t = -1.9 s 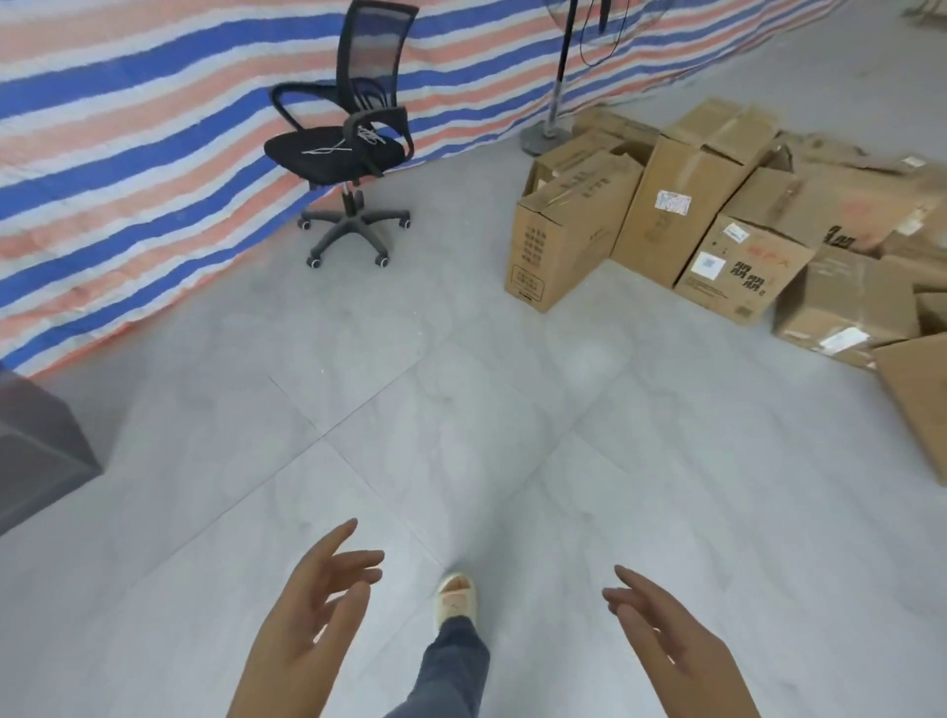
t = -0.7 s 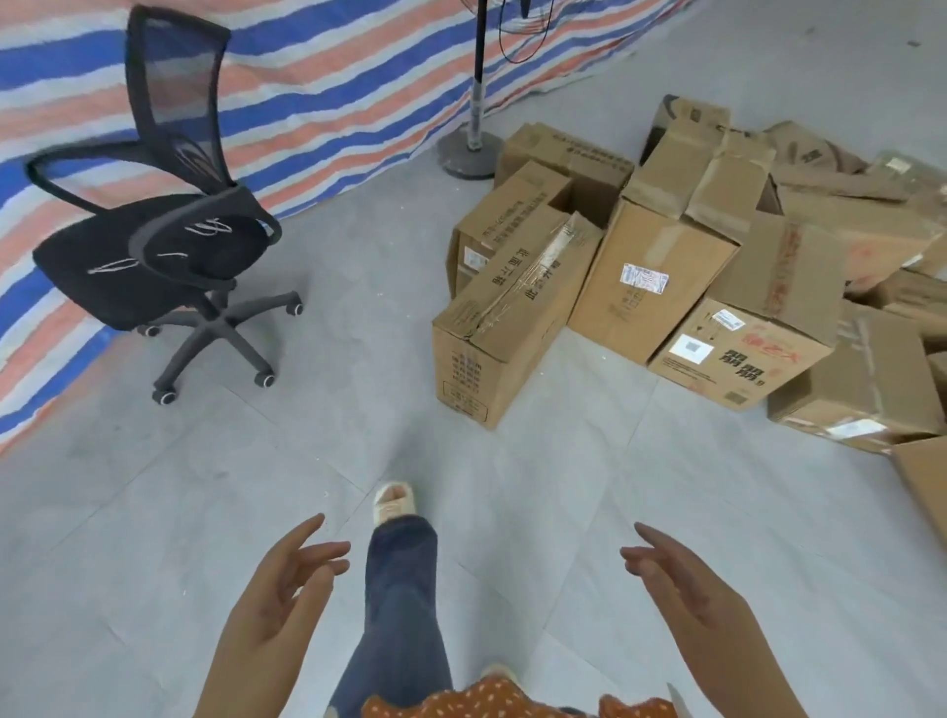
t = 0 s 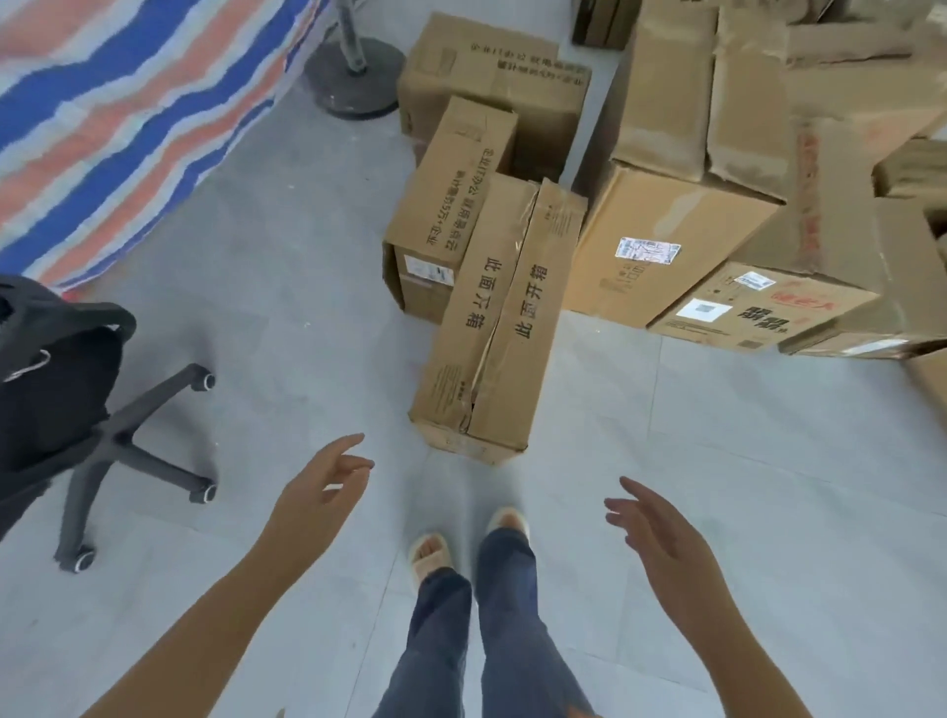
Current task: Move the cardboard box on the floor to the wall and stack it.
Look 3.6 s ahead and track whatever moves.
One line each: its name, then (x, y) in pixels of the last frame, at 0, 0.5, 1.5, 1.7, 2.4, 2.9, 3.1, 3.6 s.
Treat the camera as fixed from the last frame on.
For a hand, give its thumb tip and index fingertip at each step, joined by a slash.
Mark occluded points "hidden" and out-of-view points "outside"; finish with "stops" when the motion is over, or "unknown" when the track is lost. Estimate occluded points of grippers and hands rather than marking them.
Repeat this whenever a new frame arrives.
narrow cardboard box with split top seam: (499, 318) (503, 327) (517, 416) (525, 406) (353, 716) outside hidden hidden
left hand: (365, 472)/(371, 443) (431, 398)/(431, 396) (441, 495)/(445, 464) (460, 561)/(459, 523) outside unknown
right hand: (619, 511)/(612, 484) (516, 424)/(523, 417) (597, 515)/(592, 491) (651, 556)/(640, 521) outside unknown

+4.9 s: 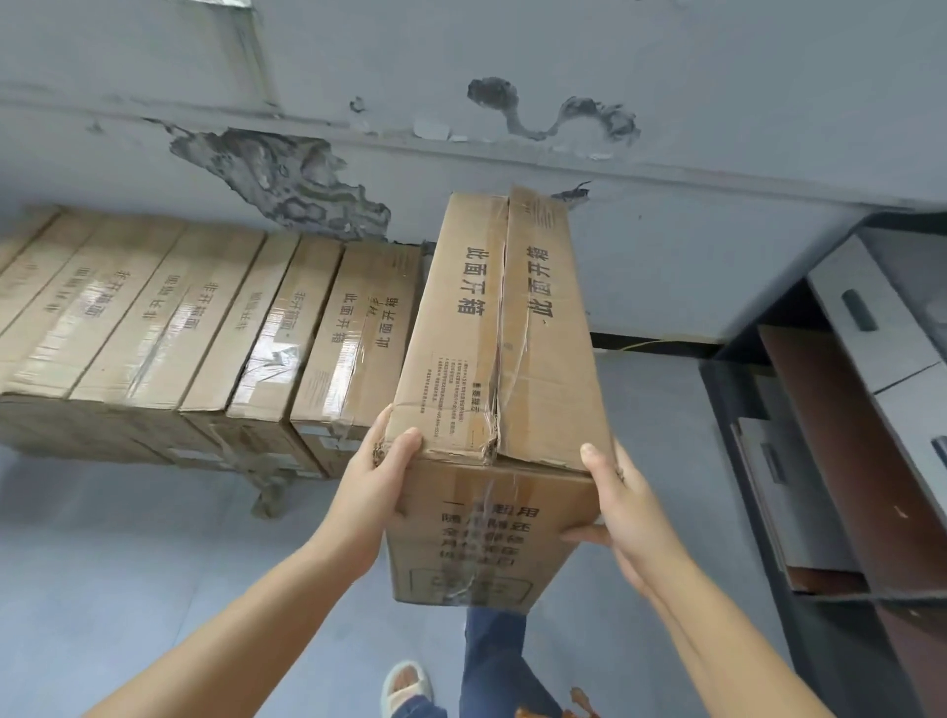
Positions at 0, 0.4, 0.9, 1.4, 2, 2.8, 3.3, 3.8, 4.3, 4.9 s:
narrow cardboard box with split top seam: (499, 385) (485, 332) (461, 350) (450, 343) (447, 348) (447, 348) (447, 348) (447, 348) hidden hidden
left hand: (413, 431)/(414, 401) (432, 338)/(427, 323) (417, 420)/(407, 400) (388, 407)/(404, 417) (391, 390)/(393, 389) (420, 330)/(419, 309) (349, 315)/(400, 310) (367, 559)/(461, 542) unknown
right hand: (585, 445)/(578, 420) (546, 340)/(548, 336) (500, 428)/(506, 412) (481, 416)/(491, 399) (485, 395)/(493, 380) (600, 362)/(614, 339) (472, 512)/(529, 507) outside unknown

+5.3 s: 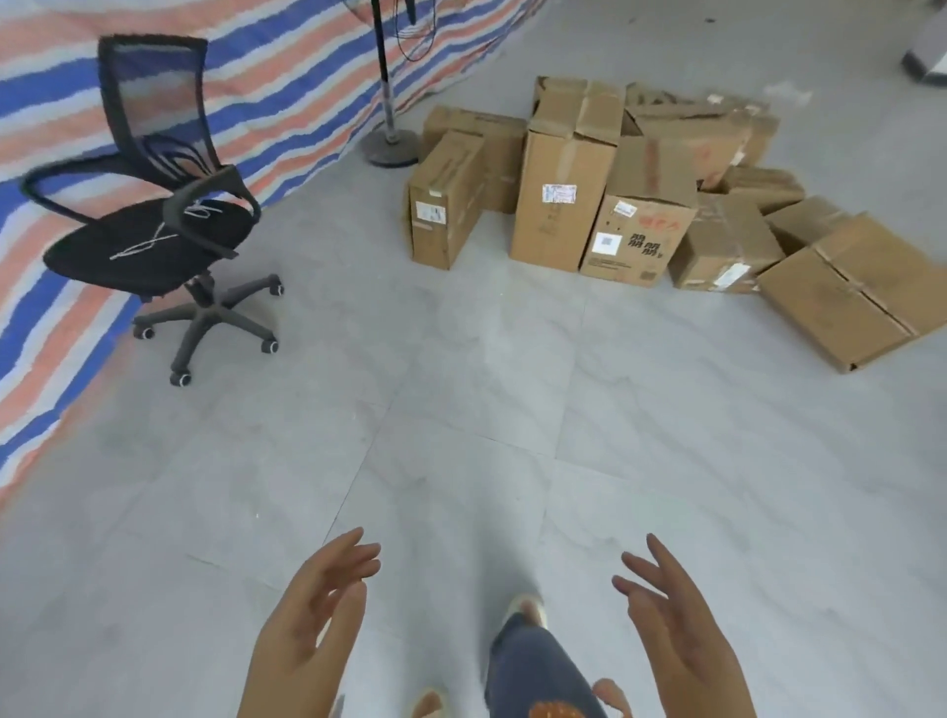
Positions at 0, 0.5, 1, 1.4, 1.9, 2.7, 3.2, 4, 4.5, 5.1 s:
large cardboard box with torn tape marks: (567, 170) (567, 170) (567, 170) (567, 170) (567, 170) (574, 164) (565, 157) (572, 138) (546, 151) (598, 289)
left hand: (355, 597)/(378, 543) (510, 277)/(514, 258) (527, 171)/(534, 151) (520, 94)/(530, 74) (555, 64)/(561, 47) (538, 134)/(534, 139) (533, 117)/(533, 116) (587, 74)/(579, 87) (612, 95)/(603, 111) (815, 237)/(803, 247)
right hand: (625, 598)/(635, 547) (682, 301)/(684, 259) (658, 189)/(667, 141) (645, 101)/(653, 87) (649, 75)/(652, 65) (606, 146)/(609, 155) (609, 126)/(607, 131) (665, 76)/(660, 81) (662, 76)/(655, 84) (699, 163)/(690, 173)

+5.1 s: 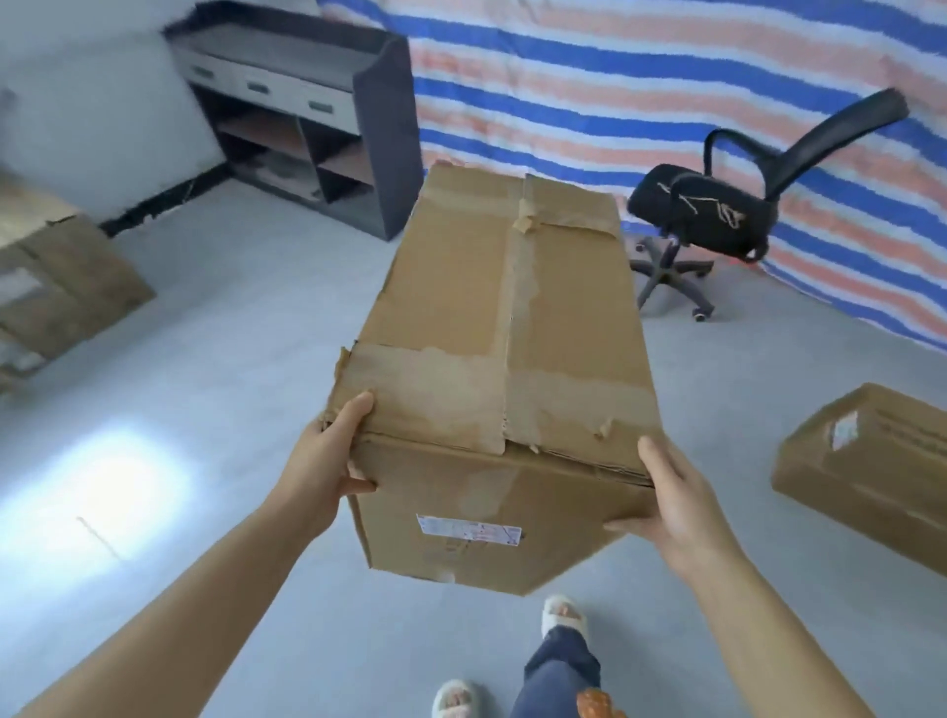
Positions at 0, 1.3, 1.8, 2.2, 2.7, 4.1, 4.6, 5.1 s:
large cardboard box with torn tape marks: (500, 370) (249, 266) (197, 218) (185, 186) (142, 150) (106, 204) (91, 199) (101, 208)
left hand: (367, 392)/(373, 400) (105, 250)/(116, 255) (62, 174)/(69, 177) (73, 123)/(80, 127) (17, 85)/(20, 86) (34, 164)/(39, 173) (30, 172)/(38, 183) (7, 138)/(9, 150)
right hand: (635, 433)/(616, 422) (299, 194)/(287, 198) (224, 136)/(219, 142) (199, 86)/(207, 93) (137, 57)/(140, 63) (120, 141)/(127, 145) (108, 139)/(111, 141) (84, 118)/(92, 117)

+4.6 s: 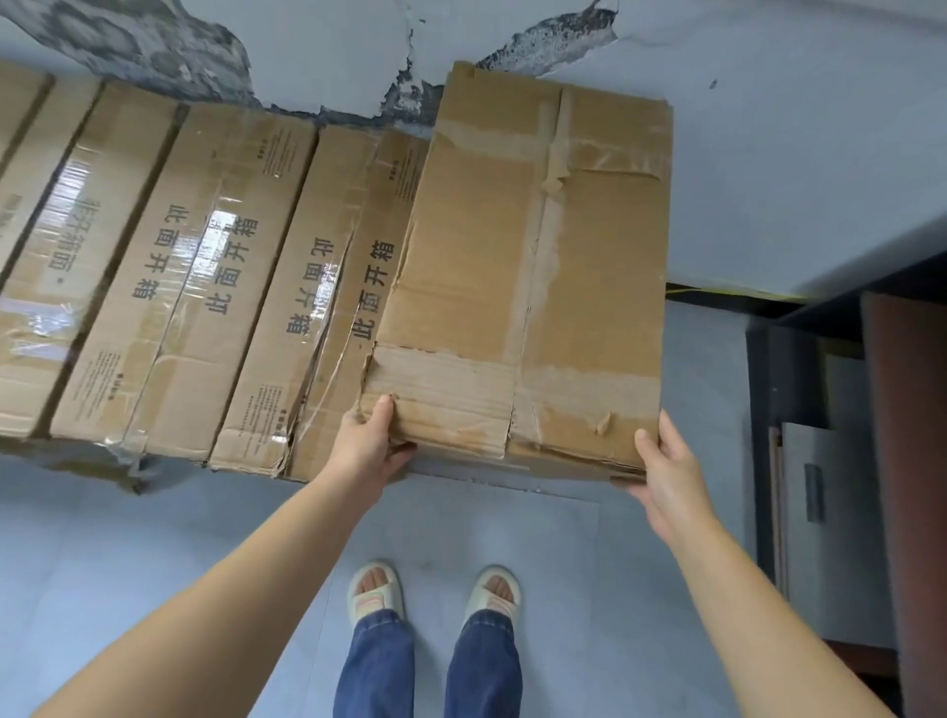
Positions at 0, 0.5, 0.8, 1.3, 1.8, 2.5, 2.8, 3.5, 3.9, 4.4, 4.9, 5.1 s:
large cardboard box with torn tape marks: (525, 281) (523, 301) (523, 301) (523, 301) (523, 301) (523, 301) (523, 301) hidden hidden hidden hidden hidden
left hand: (390, 399)/(390, 407) (366, 439)/(357, 419) outside unknown
right hand: (638, 433)/(645, 405) (647, 453)/(678, 413) outside unknown

